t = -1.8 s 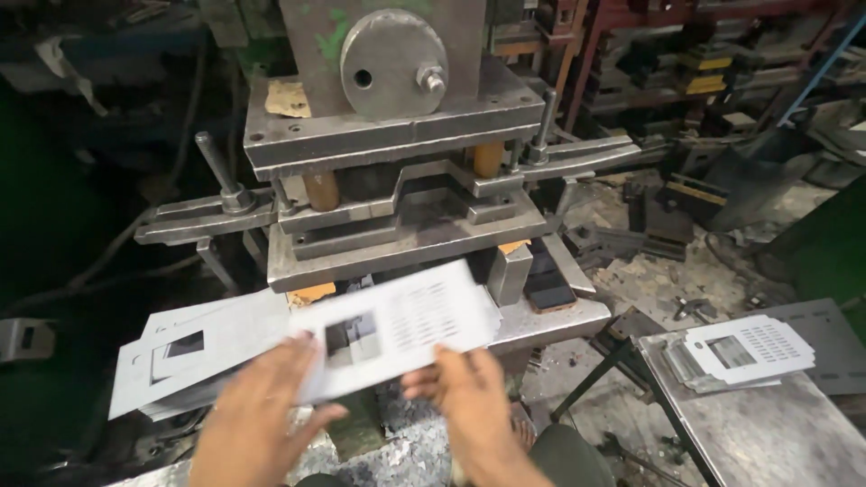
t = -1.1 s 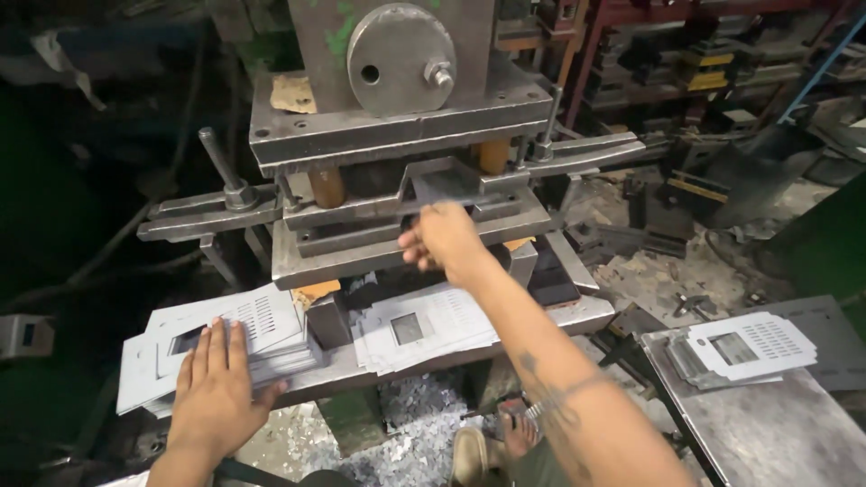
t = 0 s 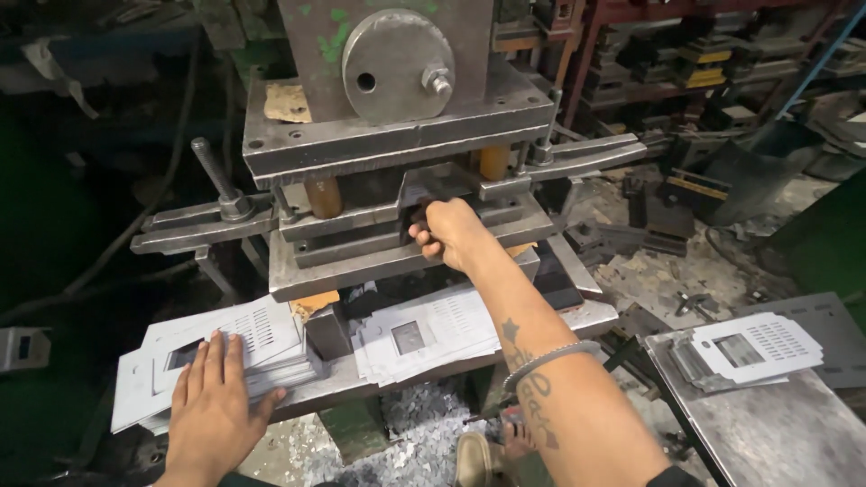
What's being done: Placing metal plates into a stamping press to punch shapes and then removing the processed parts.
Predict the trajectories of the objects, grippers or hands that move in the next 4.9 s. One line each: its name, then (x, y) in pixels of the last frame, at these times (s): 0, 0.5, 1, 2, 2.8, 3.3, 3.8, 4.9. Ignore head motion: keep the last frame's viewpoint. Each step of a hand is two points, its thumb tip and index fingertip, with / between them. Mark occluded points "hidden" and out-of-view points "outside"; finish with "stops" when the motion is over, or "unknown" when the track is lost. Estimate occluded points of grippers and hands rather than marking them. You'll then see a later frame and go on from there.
slotted metal plate with window: (428, 189) (428, 231) (428, 284) (424, 323) stops
slotted metal plate with window: (221, 341) (221, 341) (178, 362) (358, 392) (438, 204) (421, 206) (424, 181) (426, 188)
left hand: (278, 387)/(229, 332) (281, 383)/(230, 333) (188, 392)/(206, 357) (357, 447)/(359, 395) (299, 385)/(234, 322) stops
right hand: (427, 213)/(416, 215) (432, 208)/(417, 208) (470, 301)/(464, 309) (391, 396)/(377, 391) (453, 225)/(439, 235) (491, 218)/(474, 226) (425, 202)/(416, 216) (425, 214)/(412, 215)

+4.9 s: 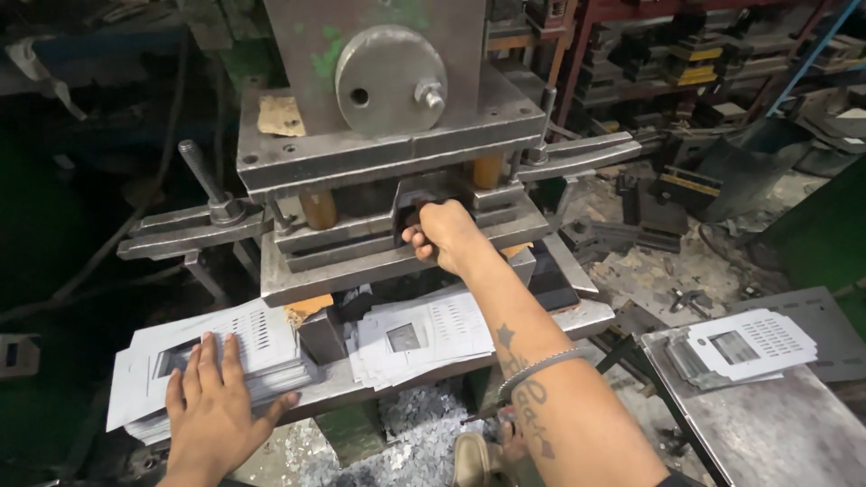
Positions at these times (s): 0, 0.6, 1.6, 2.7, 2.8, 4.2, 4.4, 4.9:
slotted metal plate with window: (422, 195) (404, 228) (421, 336) stops
slotted metal plate with window: (206, 349) (206, 349) (402, 362) (410, 218) (410, 218) (424, 193) (419, 207) (405, 247)
left hand: (291, 397)/(222, 338) (285, 396)/(223, 337) (336, 436)/(316, 346) (299, 421)/(222, 341) (300, 421)/(221, 340) (302, 413)/(222, 342) (301, 412)/(224, 343) (292, 416)/(219, 344)
right hand: (421, 219)/(408, 221) (429, 233)/(423, 240) (448, 362)/(432, 361) (452, 243)/(436, 253) (432, 246)/(418, 255) (424, 217)/(415, 222) (427, 218)/(415, 220) (442, 259)/(439, 274)

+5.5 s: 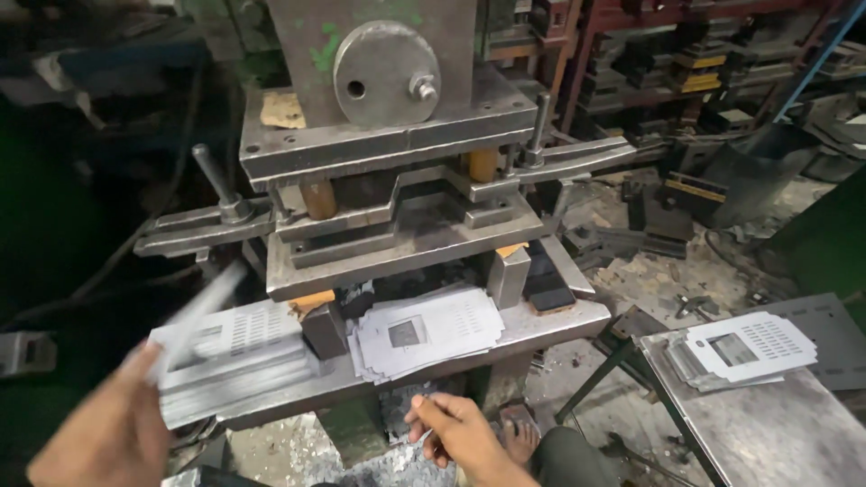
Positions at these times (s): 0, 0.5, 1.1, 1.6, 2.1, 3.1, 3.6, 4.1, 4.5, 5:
slotted metal plate with window: (193, 319) (195, 398) (425, 325) (429, 191) (424, 196) (414, 218) (409, 232) (425, 321) stops
slotted metal plate with window: hidden (216, 346) (216, 346) (216, 346) (216, 346) (216, 346) (216, 346) (201, 362) (379, 368) (408, 232)
left hand: (178, 391)/(183, 358) (212, 429)/(219, 399) (345, 430)/(326, 365) (294, 393)/(239, 330) (299, 400)/(236, 339) (302, 396)/(239, 340) (290, 395)/(234, 341) (207, 415)/(224, 367) (353, 417)/(361, 353) (289, 413)/(231, 339)
right hand: (423, 402)/(418, 424) (438, 434)/(430, 454) (465, 329)/(453, 330) (442, 237)/(430, 245) (433, 213)/(417, 213) (422, 220)/(411, 227) (425, 241)/(422, 252) (448, 365)/(437, 383) (425, 371)/(411, 373) (474, 242)/(460, 251)

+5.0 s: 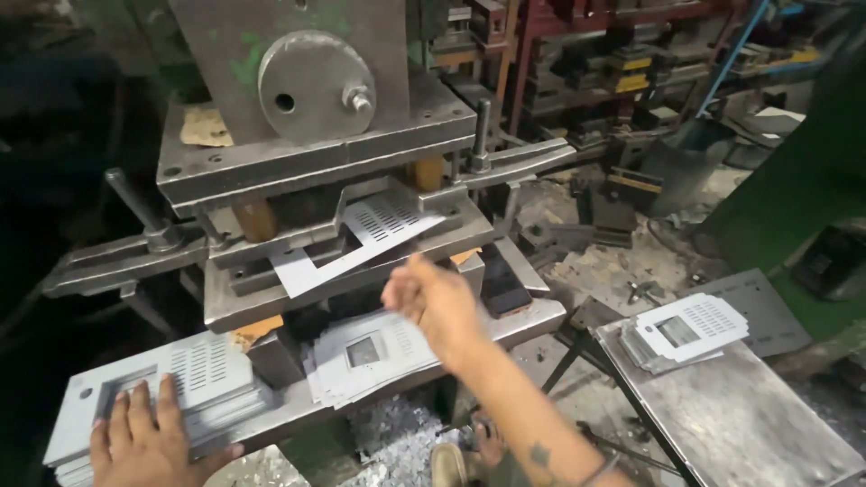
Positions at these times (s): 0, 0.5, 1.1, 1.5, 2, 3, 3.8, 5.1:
slotted metal plate with window: (355, 243) (353, 244) (370, 202) (371, 206) (371, 203) (365, 304) (383, 339) (383, 339)
slotted metal plate with window: (149, 388) (149, 388) (149, 388) (149, 388) (149, 388) (149, 388) (332, 410) (371, 203)
left hand: (240, 451)/(166, 378) (240, 453)/(163, 380) (244, 454)/(162, 380) (244, 455)/(163, 383) (247, 450)/(165, 379) (242, 457)/(159, 385) (304, 475)/(292, 418) (242, 429)/(165, 378)
right hand: (425, 248)/(412, 259) (374, 251)/(376, 255) (367, 231)/(358, 244) (377, 232)/(367, 229) (378, 229)/(366, 228) (410, 319)/(402, 327) (359, 409)/(348, 411) (377, 224)/(366, 224)

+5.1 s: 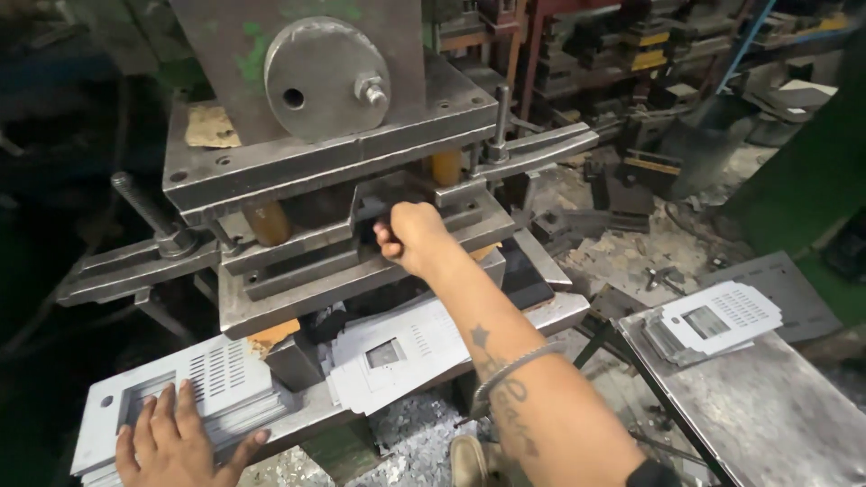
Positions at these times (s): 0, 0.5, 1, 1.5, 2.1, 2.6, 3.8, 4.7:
slotted metal plate with window: (386, 200) (387, 202) (383, 217) (377, 236) (400, 347) stops
slotted metal plate with window: (173, 392) (173, 392) (173, 392) (173, 392) (159, 410) (339, 401) (358, 245) (381, 197)
left hand: (259, 437)/(178, 387) (259, 439)/(179, 389) (261, 434)/(182, 387) (257, 434)/(178, 390) (162, 448)/(147, 396) outside/(300, 460) (249, 452)/(179, 385) (247, 453)/(176, 386)
right hand: (392, 222)/(380, 222) (388, 227)/(379, 229) (390, 228)/(378, 230) (398, 245)/(390, 254) (451, 390)/(441, 411) (393, 433)/(379, 415) (384, 239)/(385, 250) (379, 224)/(363, 228)

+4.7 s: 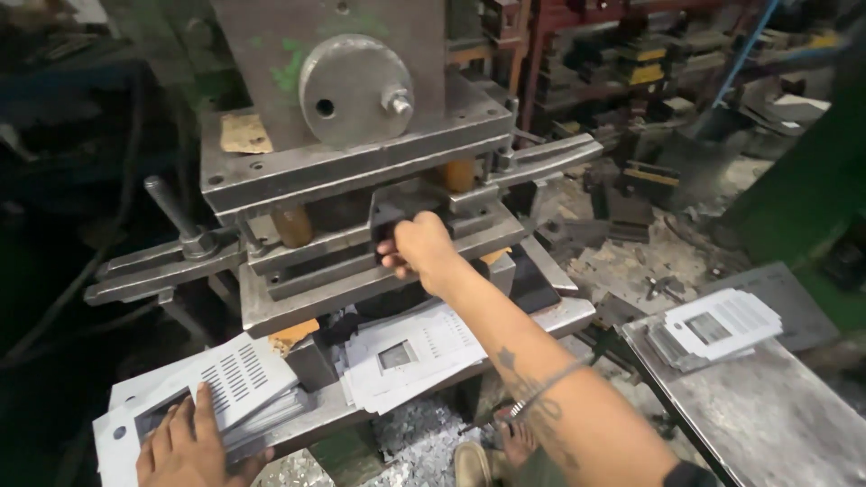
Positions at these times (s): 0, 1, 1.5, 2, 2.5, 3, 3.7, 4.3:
slotted metal plate with window: (401, 206) (408, 215) (412, 221) (419, 355) stops
slotted metal plate with window: (193, 402) (193, 402) (193, 402) (216, 404) outside (418, 268) (411, 220) (403, 219)
left hand: (265, 455)/(198, 386) (261, 456)/(206, 389) (260, 455)/(199, 392) (175, 457)/(175, 408) outside/(265, 470) (268, 416)/(213, 350) (243, 433)/(220, 393) (254, 433)/(225, 396)
right hand: (399, 231)/(383, 235) (411, 235)/(399, 238) (417, 239)/(410, 248) (462, 370)/(450, 386) unknown

